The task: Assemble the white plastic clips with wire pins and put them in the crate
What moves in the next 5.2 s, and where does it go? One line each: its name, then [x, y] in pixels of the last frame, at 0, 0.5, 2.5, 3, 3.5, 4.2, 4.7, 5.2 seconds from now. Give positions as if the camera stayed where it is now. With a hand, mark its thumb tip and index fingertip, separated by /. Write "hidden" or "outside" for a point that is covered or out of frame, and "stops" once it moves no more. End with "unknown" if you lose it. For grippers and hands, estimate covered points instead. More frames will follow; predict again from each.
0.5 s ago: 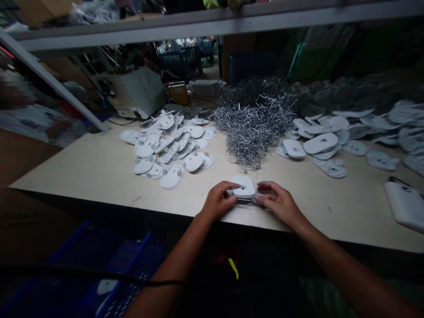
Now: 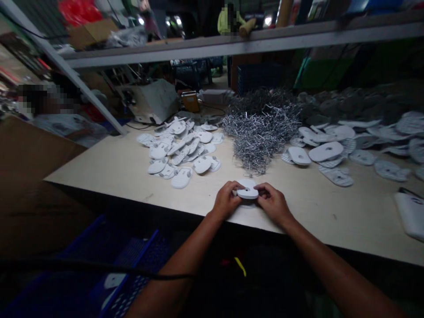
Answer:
white plastic clip: [247, 191] [227, 209] outside hidden hidden hidden hidden hidden
left hand: [239, 197]/[245, 189] [226, 212]/[230, 207] [141, 256]/[151, 244] [185, 185]/[182, 181] [210, 175]/[206, 172] [203, 168]/[205, 171] [194, 164]/[197, 167] unknown
right hand: [260, 198]/[256, 190] [245, 209]/[243, 196] unknown

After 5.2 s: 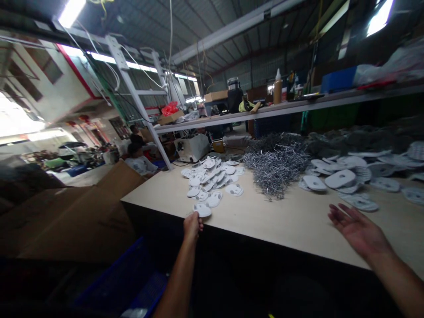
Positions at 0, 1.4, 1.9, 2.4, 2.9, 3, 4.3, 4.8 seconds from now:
white ribbed clip base: hidden [231, 219] [255, 215] [259, 217] [264, 247] [266, 250] [247, 222] [251, 223]
white clip top plate: [315, 183] [330, 190] [321, 208] [311, 199] [311, 199] [311, 199] [266, 216] [260, 218]
right hand: [348, 212]/[344, 205] [326, 185]/[324, 186] [331, 220]/[326, 210] [286, 209]/[282, 205] [265, 226]/[263, 225] [272, 217]/[270, 212] [266, 225]/[262, 208] [258, 233]/[260, 207]

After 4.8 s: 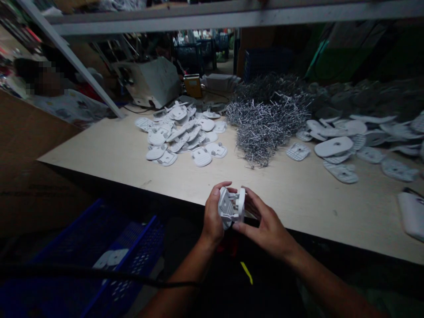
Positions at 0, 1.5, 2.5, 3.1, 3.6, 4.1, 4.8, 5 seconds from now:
white ribbed clip base: [227, 208] [216, 187] [227, 189] stops
white clip top plate: [240, 206] [218, 176] [228, 178] stops
left hand: [218, 188]/[227, 183] [211, 180]/[207, 172] [210, 181]/[211, 178] [209, 182]/[212, 182] stops
right hand: [235, 225]/[241, 187] [264, 161]/[264, 158] [270, 142]/[270, 146] [273, 141]/[272, 147] [270, 135]/[270, 137] unknown

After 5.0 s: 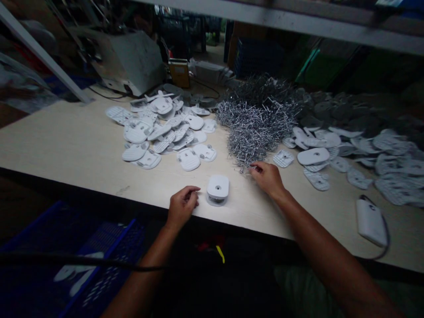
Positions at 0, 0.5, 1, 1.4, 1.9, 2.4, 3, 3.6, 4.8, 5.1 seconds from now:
left hand: [197, 193]/[199, 190] [197, 193]/[200, 191] [196, 193]/[200, 191] [196, 193]/[200, 191] [196, 193]/[199, 192] [197, 193]/[199, 191] [196, 194]/[200, 192] [199, 194]/[201, 192] [220, 196]/[215, 174] [210, 195]/[206, 176]
right hand: [250, 169]/[249, 166] [258, 163]/[256, 164] [259, 158]/[260, 161] [263, 160]/[265, 162] [266, 165]/[266, 167] [246, 171]/[246, 174] [251, 165]/[250, 171] [255, 161]/[252, 164] [267, 149]/[267, 152] [272, 143]/[273, 147]

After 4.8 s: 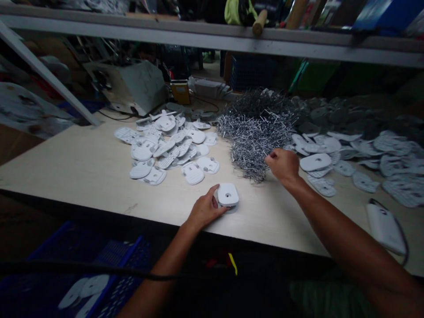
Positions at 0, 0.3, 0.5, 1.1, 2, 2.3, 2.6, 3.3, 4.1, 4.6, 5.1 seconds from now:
white ribbed clip base: [227, 205] [228, 207] [228, 207] [228, 207] [228, 207] [229, 210] [229, 211] [232, 213] [230, 209] [179, 247] [64, 285]
white clip top plate: [228, 193] [228, 194] [228, 194] [228, 194] [228, 194] [229, 194] [229, 194] [233, 201] [230, 201] [178, 228] [69, 271]
bent wire pin: [268, 163] [268, 160] [272, 168] [232, 221] [231, 218] [230, 217] [229, 213] hidden hidden hidden hidden
left hand: [227, 209]/[220, 187] [217, 209]/[211, 189] [211, 205]/[208, 193] [229, 222]/[227, 229] [228, 219]/[227, 225] [227, 218]/[225, 221] [226, 214]/[225, 208] [226, 217]/[232, 202] [224, 211]/[228, 202] [173, 239]/[173, 227] [71, 250]/[63, 239]
right hand: [268, 159]/[269, 161] [273, 153]/[274, 156] [274, 160]/[275, 164] [239, 231]/[234, 227] [235, 218]/[236, 215] [234, 217]/[237, 216] [234, 212]/[242, 211] [239, 216]/[243, 210] [242, 208]/[236, 201] [241, 207]/[239, 203] [241, 208]/[239, 206]

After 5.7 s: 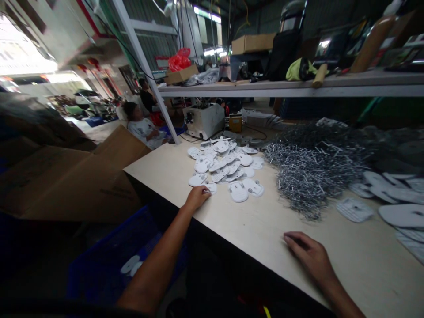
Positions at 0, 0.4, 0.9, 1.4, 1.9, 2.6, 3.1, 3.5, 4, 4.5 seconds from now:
white ribbed clip base: [209, 188] [234, 209] [270, 242] [249, 257] [231, 237] [241, 237] [254, 239] [243, 236] [259, 236] [263, 237]
white clip top plate: [354, 209] [354, 209] [354, 209] [354, 209] [351, 210] [362, 240] [345, 262] [330, 250] [289, 243] [281, 239]
left hand: [210, 194]/[210, 193] [239, 216]/[235, 215] [256, 226]/[253, 225] [249, 232]/[266, 238] [234, 218]/[243, 217] [241, 215]/[255, 219] [254, 215]/[264, 219] [242, 214]/[251, 215] [259, 218]/[266, 215] [259, 216]/[269, 215]
right hand: [286, 238]/[284, 237] [284, 235]/[283, 235] [279, 235]/[276, 239] [293, 231]/[293, 221] [369, 222]/[357, 218] [365, 255]/[367, 229] [335, 258]/[346, 249] [321, 261]/[333, 233] [288, 256]/[282, 229] [271, 260]/[278, 225]

